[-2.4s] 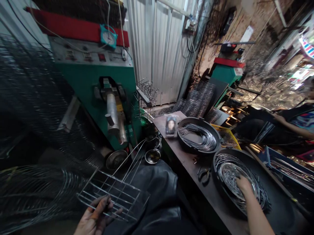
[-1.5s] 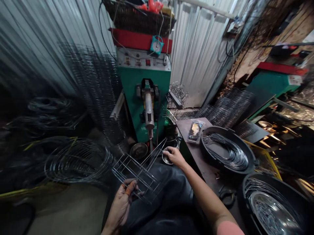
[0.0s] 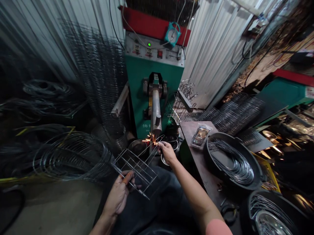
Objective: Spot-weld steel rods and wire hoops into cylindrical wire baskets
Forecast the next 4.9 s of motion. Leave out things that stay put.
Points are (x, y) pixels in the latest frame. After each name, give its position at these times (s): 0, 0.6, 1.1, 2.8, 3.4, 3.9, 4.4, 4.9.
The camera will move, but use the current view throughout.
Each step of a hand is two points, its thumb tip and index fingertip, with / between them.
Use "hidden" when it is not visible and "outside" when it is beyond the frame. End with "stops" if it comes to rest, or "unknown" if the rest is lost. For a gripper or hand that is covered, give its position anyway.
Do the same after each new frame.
wire basket with long handle: (136, 171) (136, 173) (139, 178) (142, 189) (137, 187) (134, 188) (133, 182) (133, 174)
left hand: (134, 173)/(132, 173) (136, 175)/(133, 174) (130, 181)/(131, 176) (137, 192)/(132, 186) (132, 198)/(126, 190) (126, 196)/(123, 189) (125, 188)/(123, 183) (126, 178)/(123, 174)
right hand: (158, 142)/(158, 147) (160, 172)/(158, 173) (162, 181)/(158, 183) outside (203, 176)/(203, 179) (167, 157)/(166, 164) (161, 150)/(161, 156) (158, 144)/(159, 148)

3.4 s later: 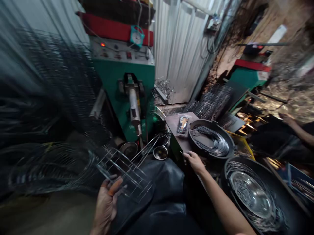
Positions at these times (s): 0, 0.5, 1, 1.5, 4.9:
wire basket with long handle: (125, 173) (122, 175) (121, 171) (121, 165) hidden
left hand: (121, 180)/(115, 178) (115, 182)/(113, 179) (114, 176)/(112, 174) (114, 170)/(111, 168) (78, 175)/(73, 173)
right hand: (183, 153)/(184, 156) (149, 143)/(150, 150) (143, 139)/(145, 145) (141, 135)/(143, 140) (162, 157)/(162, 156)

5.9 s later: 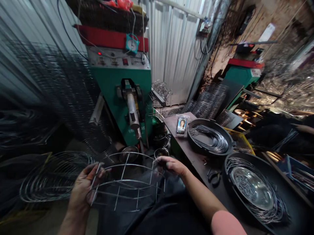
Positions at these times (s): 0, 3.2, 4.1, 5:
round wire basket frame: (127, 183) (142, 173) (129, 182) (132, 157)
U-shaped wire handle: hidden (235, 120) (161, 144) (152, 143)
left hand: (102, 165)/(97, 164) (141, 172)/(138, 170) (125, 174)/(124, 173) (130, 150)/(129, 151)
right hand: (163, 164)/(153, 164) (241, 125)/(237, 124) (169, 140)/(166, 139) (159, 139)/(158, 139)

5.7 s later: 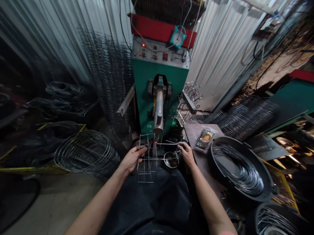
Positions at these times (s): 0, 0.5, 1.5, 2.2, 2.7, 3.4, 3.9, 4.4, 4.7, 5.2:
round wire basket frame: (147, 158) (147, 158) (147, 156) (146, 155) (147, 154) (146, 151) (146, 159) (146, 182) (144, 204) (142, 204)
U-shaped wire handle: (168, 148) (168, 147) (170, 150) (163, 150) (163, 148) (164, 146) (168, 153) (177, 178) (177, 215) (178, 218)
left hand: (148, 149)/(146, 149) (149, 147)/(146, 147) (148, 148)/(145, 147) (148, 147)/(146, 147) (148, 144)/(145, 144) (149, 140)/(146, 140) (148, 146)/(145, 147) (134, 207)/(138, 175) (131, 224)/(137, 222) unknown
right hand: (178, 145)/(177, 145) (178, 143)/(176, 143) (177, 155)/(174, 152) (169, 147)/(166, 146) (170, 145)/(167, 145) (170, 141)/(167, 141) (162, 164)/(162, 158) (169, 167)/(162, 169) (165, 164)/(162, 171) (170, 157)/(160, 164)

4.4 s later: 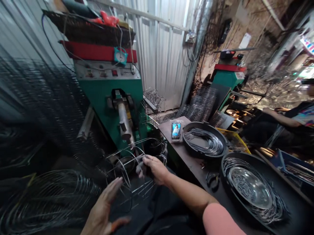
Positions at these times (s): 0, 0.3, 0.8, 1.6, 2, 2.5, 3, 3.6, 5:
round wire basket frame: (125, 178) (127, 194) (128, 198) (120, 187) (121, 187) (121, 182) (123, 176) (125, 177) (126, 167)
U-shaped wire handle: (151, 163) (157, 187) (161, 191) (149, 162) (148, 163) (144, 162) (141, 160) (142, 160) (141, 155)
left hand: (124, 208)/(118, 179) (125, 223)/(126, 210) unknown
right hand: (142, 157)/(138, 163) (137, 156)/(136, 163) (143, 152)/(135, 160) (169, 152)/(166, 148) (162, 158)/(159, 154) (144, 163)/(142, 164) (144, 156)/(143, 152) (144, 161)/(144, 160) (142, 152)/(141, 153)

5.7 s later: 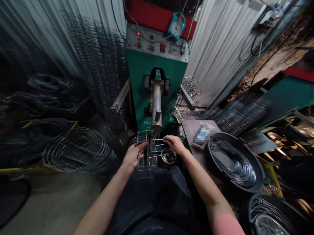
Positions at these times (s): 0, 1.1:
right hand: (164, 140)/(162, 141) (172, 145)/(170, 144)

